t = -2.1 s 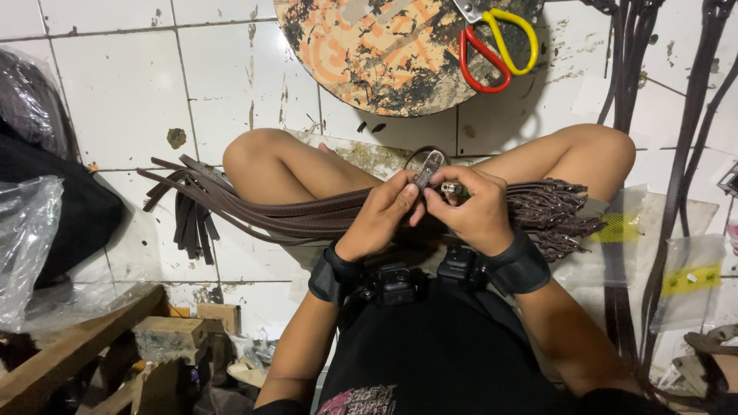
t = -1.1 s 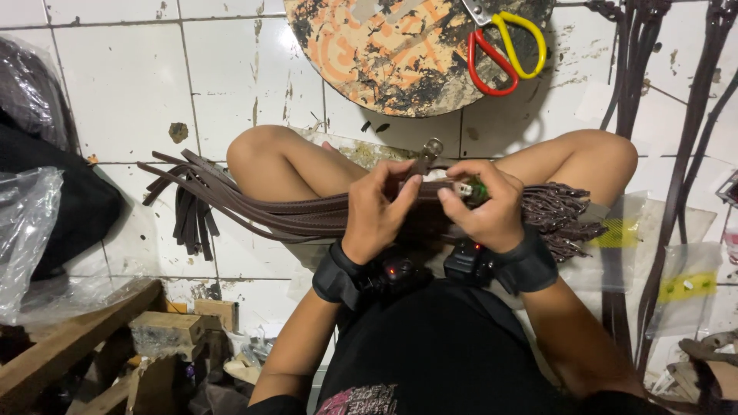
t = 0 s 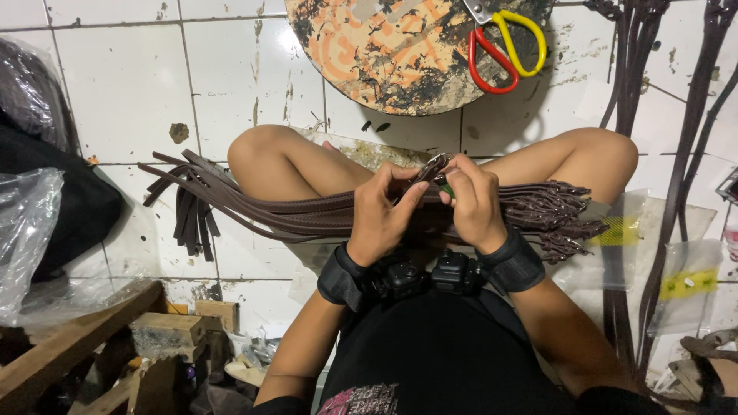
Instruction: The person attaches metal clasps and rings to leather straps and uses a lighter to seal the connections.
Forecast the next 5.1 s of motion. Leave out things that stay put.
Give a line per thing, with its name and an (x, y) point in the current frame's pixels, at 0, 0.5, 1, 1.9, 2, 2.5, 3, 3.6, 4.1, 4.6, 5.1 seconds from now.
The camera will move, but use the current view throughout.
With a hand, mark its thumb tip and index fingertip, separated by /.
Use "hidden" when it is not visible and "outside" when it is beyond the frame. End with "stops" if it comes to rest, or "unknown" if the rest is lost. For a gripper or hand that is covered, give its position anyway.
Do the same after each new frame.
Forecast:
green lighter: (444, 183) (447, 187) (460, 184) (457, 181) (452, 188) (446, 192) (439, 196) (445, 196) (447, 195) (476, 178) (469, 183)
brown leather strap with metal buckle: (428, 172) (429, 171) (426, 160) (389, 158) (368, 160) (381, 140) (383, 137) (382, 134) (382, 133) (414, 148) (437, 169)
left hand: (422, 184)/(413, 175) (422, 184)/(414, 174) (416, 176)/(423, 162) (383, 148)/(379, 127) (354, 123)/(347, 104) (328, 99)/(316, 83) (326, 97)/(313, 81) (327, 95)/(314, 80) (325, 94)/(314, 79) (401, 154)/(414, 138) (423, 181)/(423, 163)
right hand: (452, 170)/(440, 177) (452, 169)/(442, 175) (436, 189)/(437, 171) (433, 186)/(431, 168) (431, 198)/(426, 172) (400, 233)/(402, 167) (421, 222)/(420, 165) (425, 216)/(422, 168) (426, 216)/(425, 169) (451, 180)/(449, 156) (438, 182)/(438, 165)

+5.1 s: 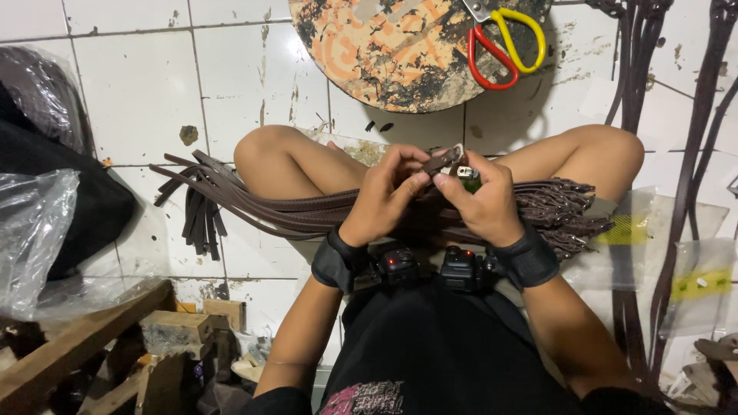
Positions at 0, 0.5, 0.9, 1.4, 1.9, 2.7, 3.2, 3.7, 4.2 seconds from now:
green lighter: (469, 179) (484, 178) (493, 175) (482, 183) (479, 181) (467, 176) (476, 171) stops
left hand: (424, 177)/(423, 159) (428, 176)/(430, 165) (428, 171)/(433, 156) (430, 175)/(436, 170) (431, 171)/(434, 157) (426, 164)/(430, 168) (435, 171)/(436, 157) (428, 173)/(432, 167) (431, 176)/(438, 171)
right hand: (438, 177)/(438, 161) (464, 180)/(457, 158) (463, 174)/(459, 162) (455, 185)/(450, 174) (446, 178)/(452, 158) (442, 178)/(442, 161) (448, 173)/(449, 160) (447, 178)/(440, 155) (449, 175)/(451, 139)

